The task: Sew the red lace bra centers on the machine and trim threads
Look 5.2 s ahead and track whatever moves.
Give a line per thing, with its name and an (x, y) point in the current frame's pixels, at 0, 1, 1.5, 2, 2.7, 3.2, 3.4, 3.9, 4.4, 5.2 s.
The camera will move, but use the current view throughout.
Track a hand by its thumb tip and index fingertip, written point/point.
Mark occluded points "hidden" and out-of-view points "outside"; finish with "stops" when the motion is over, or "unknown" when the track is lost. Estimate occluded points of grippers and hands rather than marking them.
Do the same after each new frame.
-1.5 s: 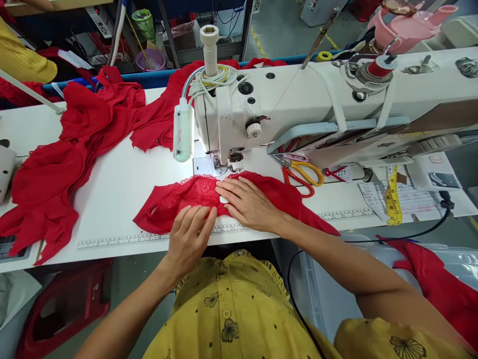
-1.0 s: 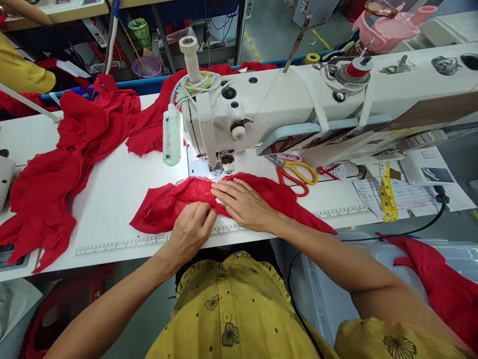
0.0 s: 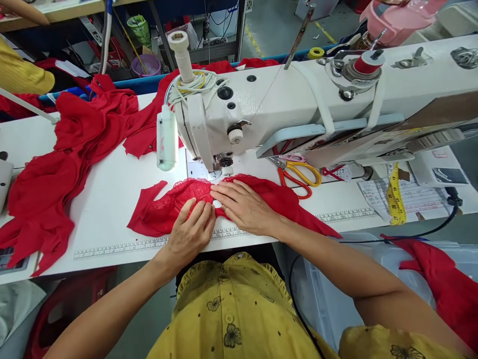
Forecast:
left hand: (210, 217)/(217, 209) (215, 236)/(214, 213) (215, 208)/(210, 188) (217, 211)/(206, 183) (217, 213)/(205, 182) (217, 212)/(205, 182) (217, 212)/(205, 183) (216, 213)/(212, 191) (214, 215)/(220, 199) (214, 217)/(218, 199)
right hand: (224, 207)/(209, 195) (219, 214)/(207, 193) (219, 217)/(210, 188) (220, 218)/(218, 185) (219, 218)/(217, 184) (219, 219)/(217, 183) (219, 219)/(218, 183) (220, 219)/(217, 183) (220, 219)/(217, 184) (225, 211)/(218, 183)

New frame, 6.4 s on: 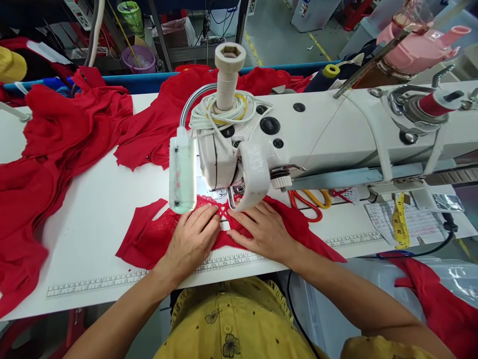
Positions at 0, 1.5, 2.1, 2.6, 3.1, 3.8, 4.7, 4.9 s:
red lace bra: (224, 219) (224, 218) (223, 218) (224, 224) outside outside hidden hidden
red lace bra: hidden hidden hidden hidden hidden hidden (8, 195) outside
left hand: (217, 226)/(222, 217) (216, 228)/(223, 217) (216, 229)/(223, 218) (183, 295)/(181, 270) unknown
right hand: (230, 229)/(229, 212) (230, 231)/(227, 213) (229, 231)/(225, 214) (265, 283)/(257, 259) outside (398, 306)/(406, 296) (203, 247)/(187, 256) (205, 246)/(189, 255)

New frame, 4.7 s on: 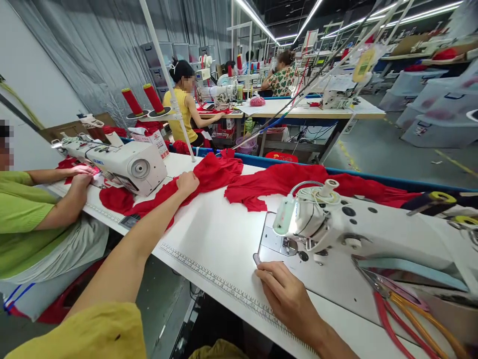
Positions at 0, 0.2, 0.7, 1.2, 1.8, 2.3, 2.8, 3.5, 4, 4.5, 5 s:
red lace bra: (183, 187) (178, 187) outside (290, 281) (281, 278) (280, 276) (281, 276) (281, 274) (278, 274) (281, 272) (285, 275)
left hand: (200, 176)/(193, 175) (187, 168)/(187, 167) (242, 349)/(238, 326) unknown
right hand: (267, 279)/(255, 275) (270, 279)/(258, 275) outside outside/(360, 336) (290, 297)/(288, 278) (287, 287)/(284, 273) (286, 282)/(285, 266) (285, 282)/(283, 264) (286, 269)/(283, 253) (287, 268)/(285, 265) (296, 277)/(289, 278)

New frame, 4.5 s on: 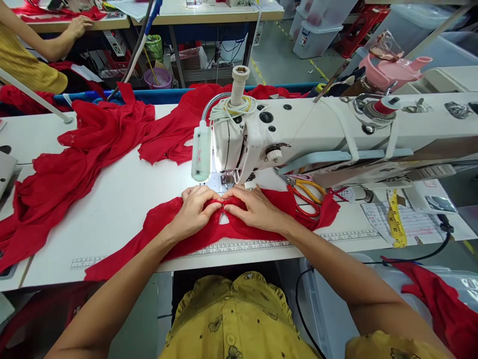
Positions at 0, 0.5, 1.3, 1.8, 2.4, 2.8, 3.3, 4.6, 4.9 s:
left hand: (219, 201)/(220, 205) (217, 209)/(221, 214) (218, 211)/(223, 213) (221, 203)/(223, 208) (217, 203)/(223, 208) (218, 202)/(222, 208) (218, 202)/(220, 198) (229, 234)/(227, 211) (224, 218)/(221, 204)
right hand: (227, 204)/(225, 203) (235, 209)/(230, 214) (237, 210)/(234, 216) (230, 201)/(228, 205) (230, 198)/(229, 204) (230, 198)/(229, 204) (228, 199)/(227, 202) (230, 209)/(220, 198) (227, 214)/(223, 190)

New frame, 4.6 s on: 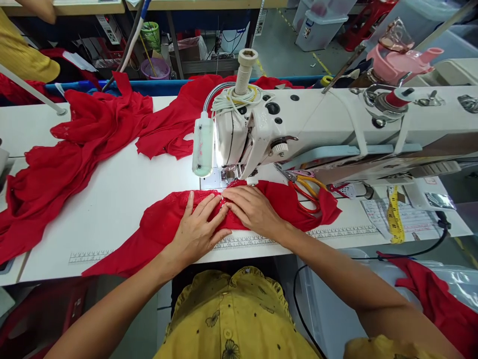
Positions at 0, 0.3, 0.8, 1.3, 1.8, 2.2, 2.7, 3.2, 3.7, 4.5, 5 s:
left hand: (229, 230)/(228, 207) (224, 213)/(222, 200) (220, 209)/(216, 195) (220, 209)/(216, 195) (220, 209)/(215, 196) (220, 209)/(215, 196) (220, 209)/(215, 196) (220, 210)/(215, 196) (220, 211)/(215, 197) (221, 211)/(216, 197) (220, 211)/(219, 200)
right hand: (230, 204)/(220, 193) (228, 209)/(224, 185) (226, 216)/(225, 185) stops

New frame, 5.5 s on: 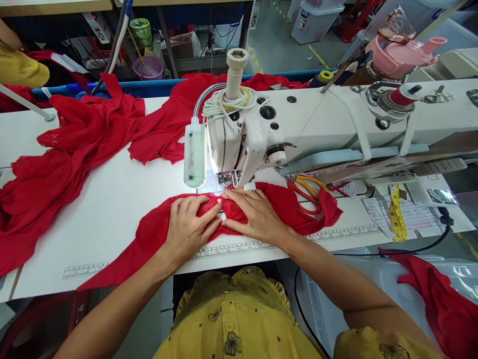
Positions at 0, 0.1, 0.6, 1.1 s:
right hand: (223, 221)/(222, 193) (224, 220)/(222, 193) (224, 221)/(222, 194) (232, 201)/(232, 188)

